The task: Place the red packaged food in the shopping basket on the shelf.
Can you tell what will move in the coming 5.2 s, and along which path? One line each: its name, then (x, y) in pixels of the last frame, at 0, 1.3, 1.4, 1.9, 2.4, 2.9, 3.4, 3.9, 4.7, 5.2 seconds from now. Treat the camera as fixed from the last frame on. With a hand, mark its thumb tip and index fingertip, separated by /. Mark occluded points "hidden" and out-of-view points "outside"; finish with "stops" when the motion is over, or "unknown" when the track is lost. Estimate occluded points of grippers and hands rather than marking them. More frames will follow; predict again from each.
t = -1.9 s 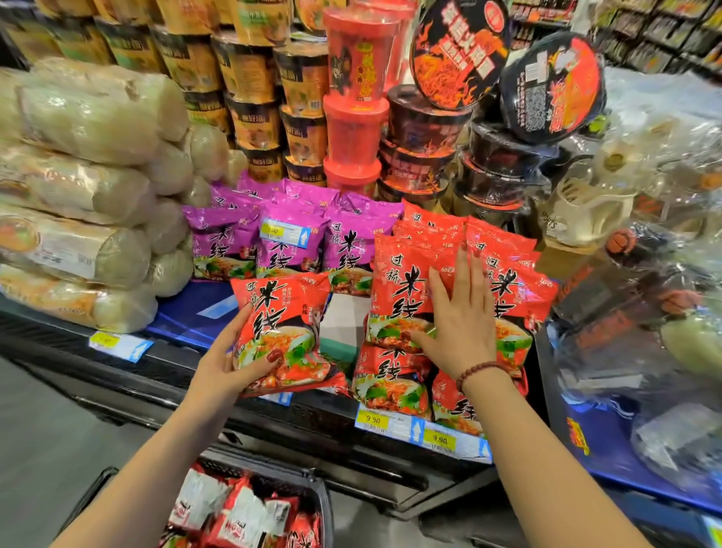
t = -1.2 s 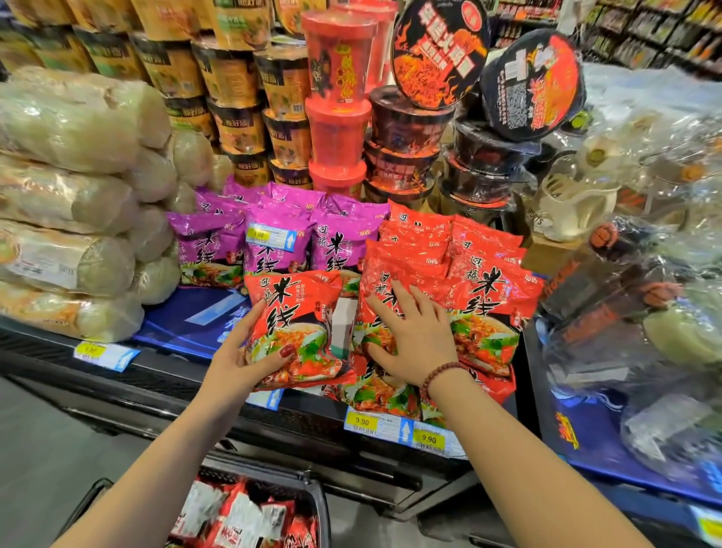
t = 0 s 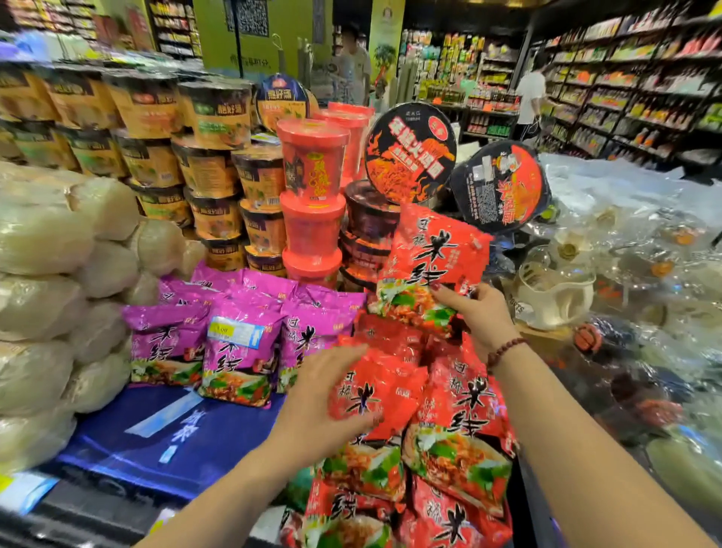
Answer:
red rice noodle packet: (431, 269) (406, 279) (409, 275) stops
left hand: (381, 411)/(372, 342) (294, 419)/(300, 383) (250, 447)/(257, 406) outside outside outside outside outside outside outside
right hand: (430, 295)/(440, 287) (377, 339)/(397, 311) (338, 376)/(358, 336) outside outside outside outside outside outside outside

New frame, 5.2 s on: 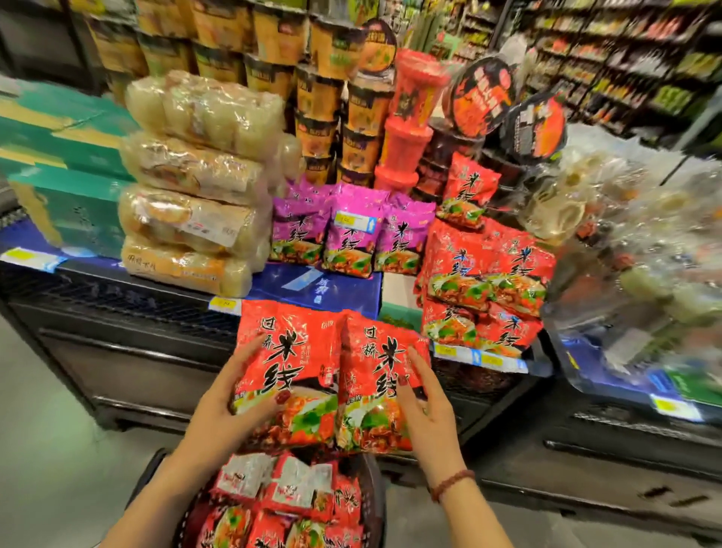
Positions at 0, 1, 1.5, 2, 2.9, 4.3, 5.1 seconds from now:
red rice noodle packet: (288, 373) (477, 202) (462, 196) (447, 202) (458, 203) (453, 209) (453, 209)
red rice noodle packet: (381, 382) (570, 196) (525, 194) (507, 203) (519, 199) (519, 199) hidden
left hand: (288, 403)/(271, 339) (488, 218)/(477, 174) (478, 207)/(467, 169) (461, 210)/(455, 172) (478, 210)/(469, 172) (440, 224)/(439, 202) (222, 397)/(211, 379)
right hand: (402, 385)/(408, 349) (554, 218)/(588, 183) (515, 212)/(535, 183) (500, 218)/(516, 191) (477, 209)/(489, 169) (470, 218)/(470, 194) (280, 374)/(279, 342)

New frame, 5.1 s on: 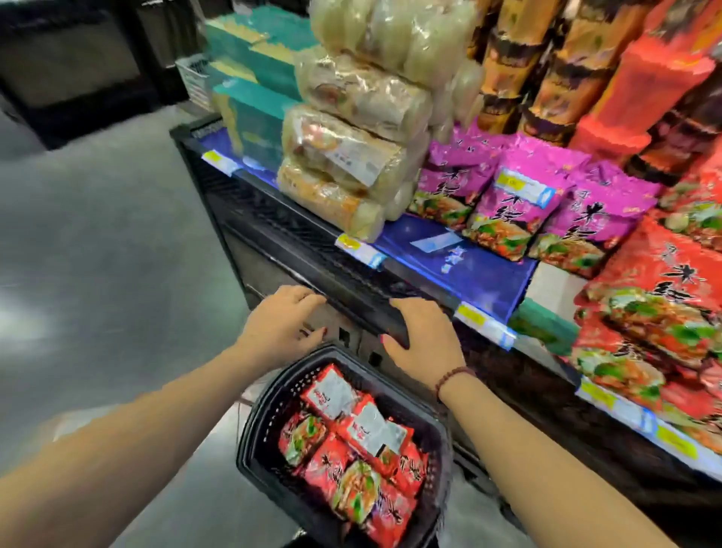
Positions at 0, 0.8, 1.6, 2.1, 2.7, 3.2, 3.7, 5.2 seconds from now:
red rice noodle packet: (331, 393) (320, 390) (319, 396) (268, 414) (232, 456) (235, 455) (244, 423) outside
red rice noodle packet: (301, 437) (301, 437) (301, 437) (300, 438) (298, 438) (300, 430) (332, 401) outside
left hand: (322, 333)/(319, 311) (271, 440)/(258, 409) (264, 444)/(254, 411) (268, 427)/(254, 406) (233, 471)/(203, 450) (238, 470)/(211, 447) (243, 440)/(213, 398) (693, 247)/outside
right hand: (382, 335)/(391, 300) (321, 407)/(330, 380) (317, 412)/(330, 382) (288, 406)/(276, 411) (296, 438)/(293, 410) (299, 444)/(299, 418) (328, 419)/(338, 383) outside

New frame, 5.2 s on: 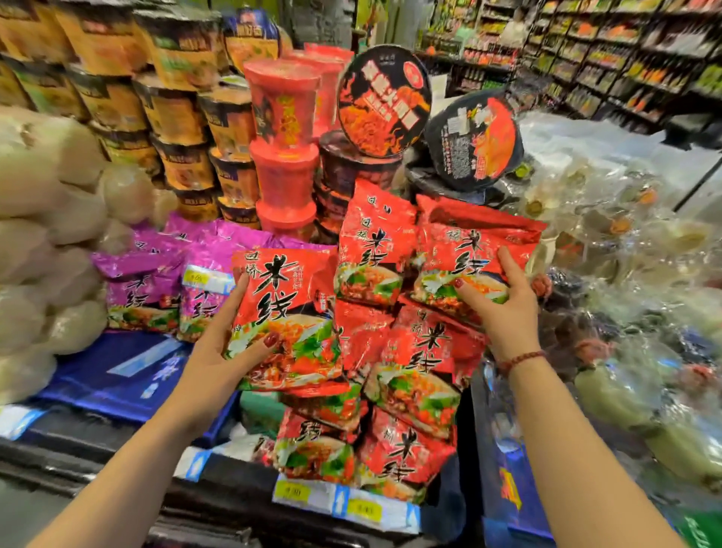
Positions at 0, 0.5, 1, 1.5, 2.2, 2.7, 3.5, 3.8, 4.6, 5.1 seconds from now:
red rice noodle packet: (287, 319) (309, 297) (312, 294) (353, 264) (373, 251) (376, 258) (369, 261) stops
red rice noodle packet: (468, 271) (442, 267) (438, 259) (448, 263) stops
left hand: (274, 337)/(246, 272) (297, 315)/(279, 253) (301, 313)/(284, 250) (345, 278)/(328, 224) (360, 276)/(354, 226) (356, 284)/(372, 243) (217, 334)/(225, 301) (6, 494)/(19, 443) outside outside
right hand: (455, 285)/(497, 247) (427, 288)/(456, 254) (404, 287)/(417, 240) (372, 280)/(387, 223) (371, 280)/(389, 222) (366, 285)/(376, 230) (278, 339)/(285, 300) (121, 461)/(147, 402) outside outside

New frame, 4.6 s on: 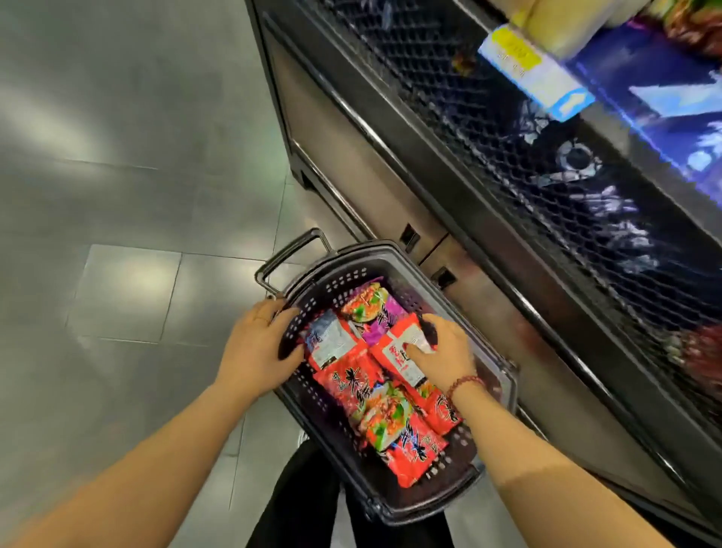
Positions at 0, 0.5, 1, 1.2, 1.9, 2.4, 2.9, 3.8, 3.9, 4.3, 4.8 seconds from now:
red rice noodle packet: (406, 353) (410, 350) (405, 343) (385, 354) (300, 357) (297, 359) (298, 368) (698, 396) outside hidden hidden
red rice noodle packet: (353, 384) (353, 384) (353, 384) (353, 384) (353, 384) (360, 386) (397, 339) hidden hidden hidden hidden
left hand: (303, 346)/(294, 314) (295, 361)/(282, 330) (292, 365)/(280, 331) (312, 359)/(294, 331) (295, 368)/(273, 337) (298, 375)/(270, 339) (293, 383)/(267, 344) outside unknown
right hand: (404, 348)/(419, 320) (402, 373)/(414, 333) (388, 361)/(404, 329) (372, 360)/(376, 341) (346, 364)/(350, 350) (354, 391)/(371, 371) (397, 344)/(411, 330) unknown

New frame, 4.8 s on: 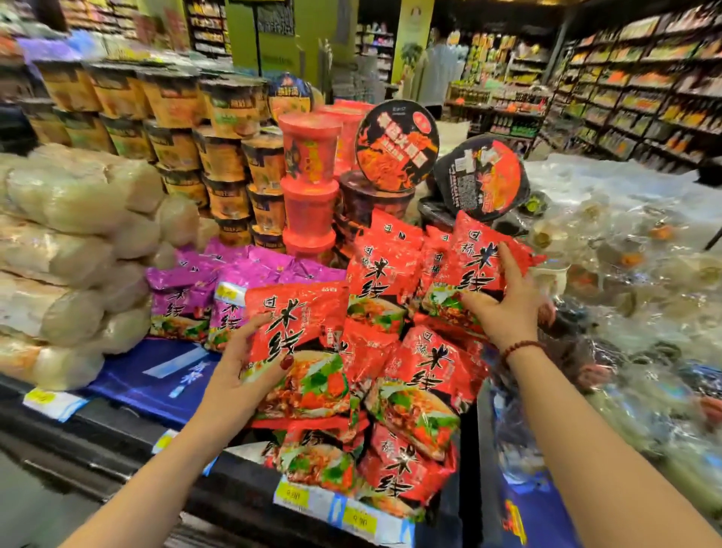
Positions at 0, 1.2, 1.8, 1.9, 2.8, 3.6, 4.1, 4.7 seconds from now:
red rice noodle packet: (298, 354) (324, 328) (380, 263) (373, 281) (370, 290) (375, 285) (371, 285) (353, 299)
red rice noodle packet: (476, 275) (446, 296) (456, 302) stops
left hand: (290, 364)/(276, 313) (313, 335)/(299, 291) (363, 283)/(359, 239) (358, 300)/(355, 254) (346, 393)/(324, 323) (371, 422)/(346, 348) (362, 408)/(347, 352) (215, 419)/(215, 377)
right hand: (454, 292)/(497, 242) (409, 314)/(444, 261) (384, 306)/(401, 253) (375, 322)/(391, 270) (366, 327)/(374, 280) (364, 333)/(374, 288) (358, 332)/(367, 288) (257, 395)/(269, 354)

